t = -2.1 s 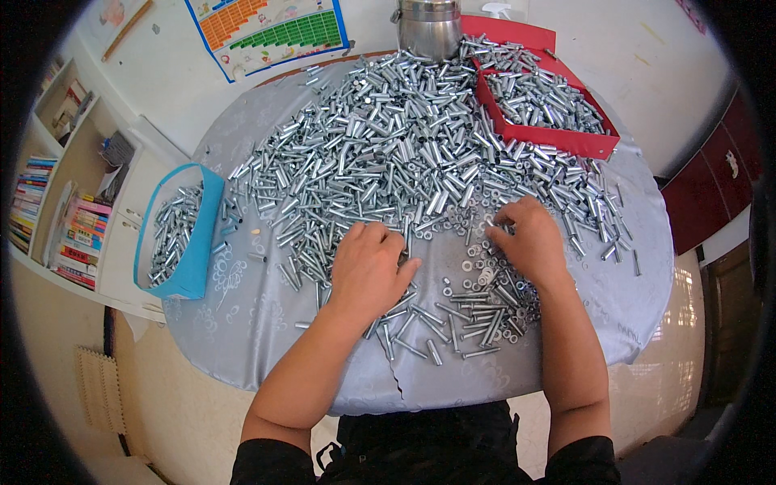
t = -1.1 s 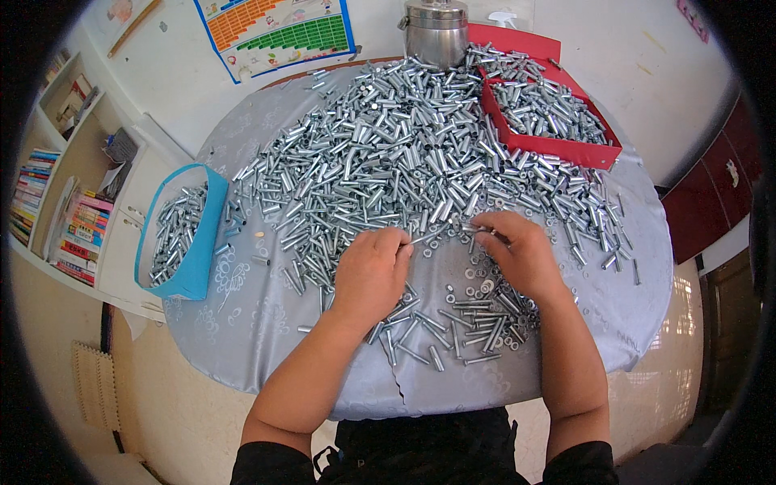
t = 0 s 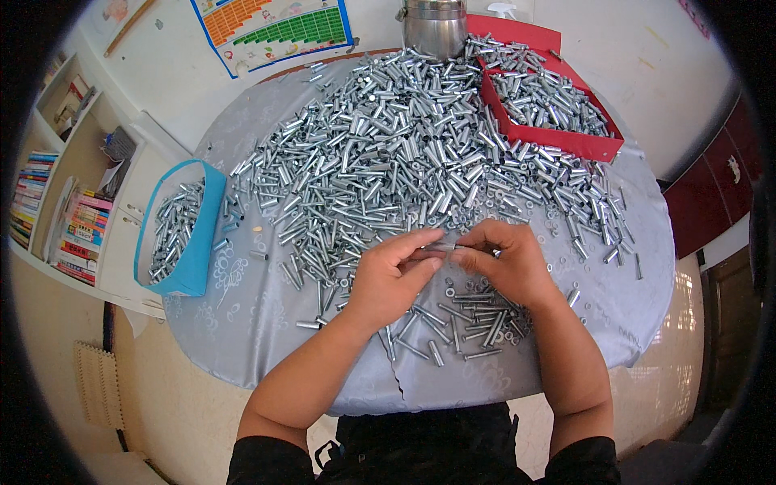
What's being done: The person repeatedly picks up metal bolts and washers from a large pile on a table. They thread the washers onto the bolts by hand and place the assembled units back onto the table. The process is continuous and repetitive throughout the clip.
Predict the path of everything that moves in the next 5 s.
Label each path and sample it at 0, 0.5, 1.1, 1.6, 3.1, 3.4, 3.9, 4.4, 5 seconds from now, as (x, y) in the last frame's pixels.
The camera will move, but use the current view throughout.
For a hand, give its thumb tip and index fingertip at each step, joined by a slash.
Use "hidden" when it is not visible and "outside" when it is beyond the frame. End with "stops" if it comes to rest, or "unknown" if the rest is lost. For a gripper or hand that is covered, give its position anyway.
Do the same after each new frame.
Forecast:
silver metal bolt: (436, 247) (424, 237) (436, 242) stops
silver metal sleeve: (443, 247) (432, 236) (441, 242) (443, 243) (438, 236) stops
small flat washer: hidden hidden (466, 241) (457, 241) (449, 235) stops
left hand: (433, 257)/(438, 235) (419, 245)/(423, 231) stops
right hand: (460, 255)/(463, 248) (480, 270)/(478, 260) (470, 241)/(470, 240) (466, 243)/(462, 239) (483, 243)/(490, 240) (472, 236)/(474, 231) (463, 247)/(462, 236) (479, 258)/(480, 245) (469, 242)/(468, 229)

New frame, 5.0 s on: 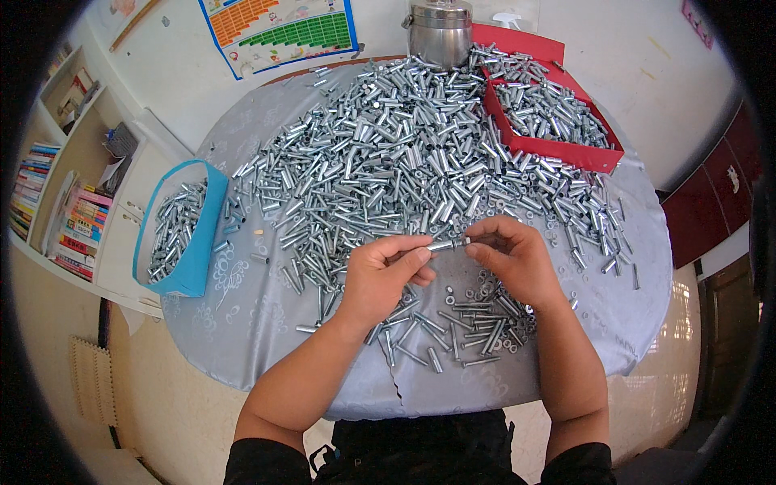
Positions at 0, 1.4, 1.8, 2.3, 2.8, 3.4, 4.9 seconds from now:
left hand: (425, 253)/(431, 242) (428, 256)/(433, 243) (428, 256)/(433, 243) (428, 257)/(434, 244) (398, 235)/(404, 225) (386, 227)/(391, 219) (403, 252)/(407, 228)
right hand: (470, 251)/(469, 238) (464, 250)/(465, 251) (465, 257)/(466, 256) (463, 255)/(461, 257) (485, 238)/(476, 240) (526, 199)/(510, 204) (510, 240)/(520, 236)

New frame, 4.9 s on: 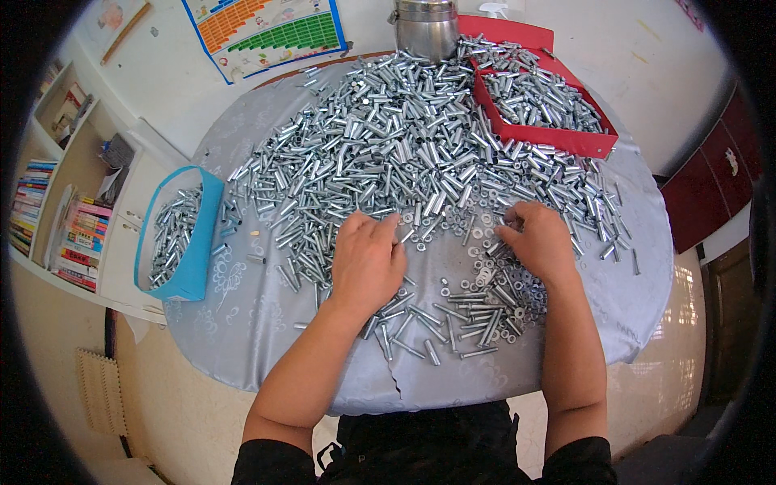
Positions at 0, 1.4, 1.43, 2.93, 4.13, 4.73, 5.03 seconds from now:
silver metal bolt: hidden (426, 239) (428, 239) (404, 221) (429, 237) stops
silver metal sleeve: hidden (442, 238) (440, 237) (406, 221) (432, 236) stops
left hand: (396, 247)/(399, 222) (415, 245)/(421, 233) (414, 245)/(421, 231) (386, 225)/(392, 219) (414, 244)/(419, 233) stops
right hand: (504, 230)/(514, 225) (461, 247)/(453, 231) (460, 247)/(453, 230) (457, 242)/(455, 231) (455, 240)/(451, 227) (485, 252)/(484, 244) (482, 250)/(484, 243)

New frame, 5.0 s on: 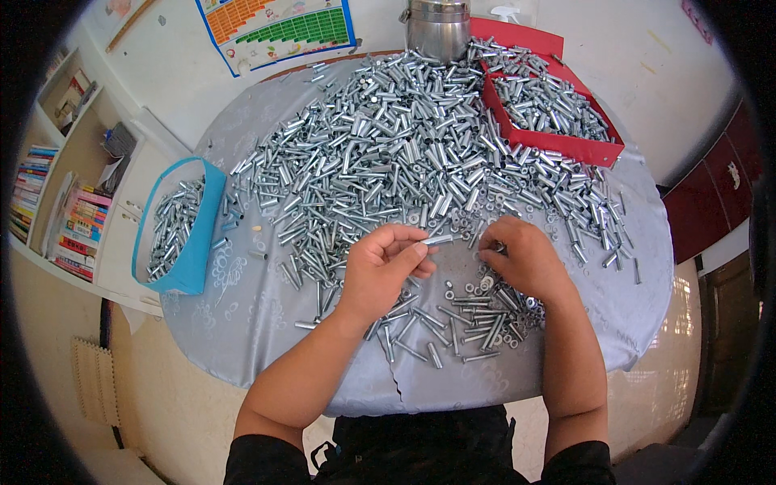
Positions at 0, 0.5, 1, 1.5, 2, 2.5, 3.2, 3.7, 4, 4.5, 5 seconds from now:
right hand: (487, 254)/(489, 247) (472, 240)/(473, 234) (468, 246)/(470, 237) (463, 266)/(459, 253) (466, 262)/(459, 246) (468, 249)/(464, 232) (467, 243)/(468, 248) (462, 256)/(465, 250) (464, 255)/(465, 245) stops

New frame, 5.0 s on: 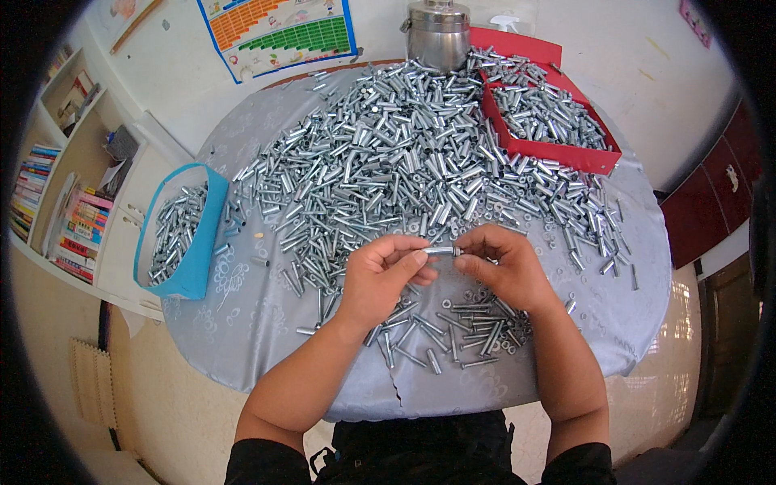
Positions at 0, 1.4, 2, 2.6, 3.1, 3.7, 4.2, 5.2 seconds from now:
silver metal bolt: hidden hidden hidden (421, 269) (433, 247) (433, 245) (436, 247) (451, 256)
silver metal sleeve: hidden hidden hidden hidden (493, 257) (485, 224) (468, 236) (454, 254)
left hand: (420, 255)/(426, 243) (380, 229)/(383, 218) (430, 271)/(430, 250) (415, 271)/(419, 264) (414, 256)/(415, 249) (418, 255)/(418, 246) (420, 257)/(421, 248) (441, 272)/(443, 251)
right hand: (460, 257)/(461, 251) (542, 193)/(525, 196) (538, 194)/(523, 200) (517, 227)/(515, 226) (505, 258)/(500, 245) (498, 218)/(491, 213) (482, 233)/(478, 226) (476, 242)/(468, 240)

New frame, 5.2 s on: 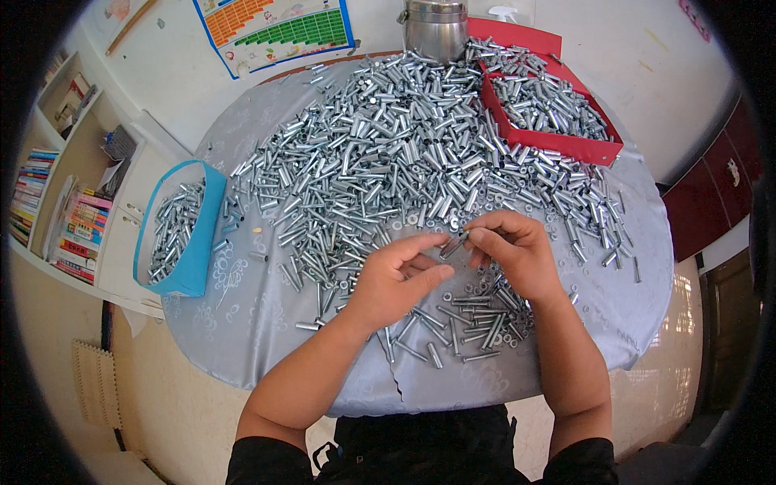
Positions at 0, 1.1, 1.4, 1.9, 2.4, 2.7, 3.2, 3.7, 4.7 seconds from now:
silver metal bolt: (452, 249) (438, 242) stops
left hand: (442, 265)/(444, 243) (423, 248)/(427, 233) (424, 250)/(428, 234) (424, 250)/(429, 236) (424, 250)/(429, 235) (424, 249)/(428, 234) (424, 249)/(428, 234) (427, 256)/(430, 241) (427, 255)/(427, 242)
right hand: (477, 234)/(469, 231) (481, 262)/(483, 253) (484, 264)/(487, 254) (485, 265)/(485, 257) (487, 264)/(486, 254) (484, 263)/(483, 254) (473, 241)/(474, 237) (470, 248)/(471, 238) (468, 241)/(467, 229)

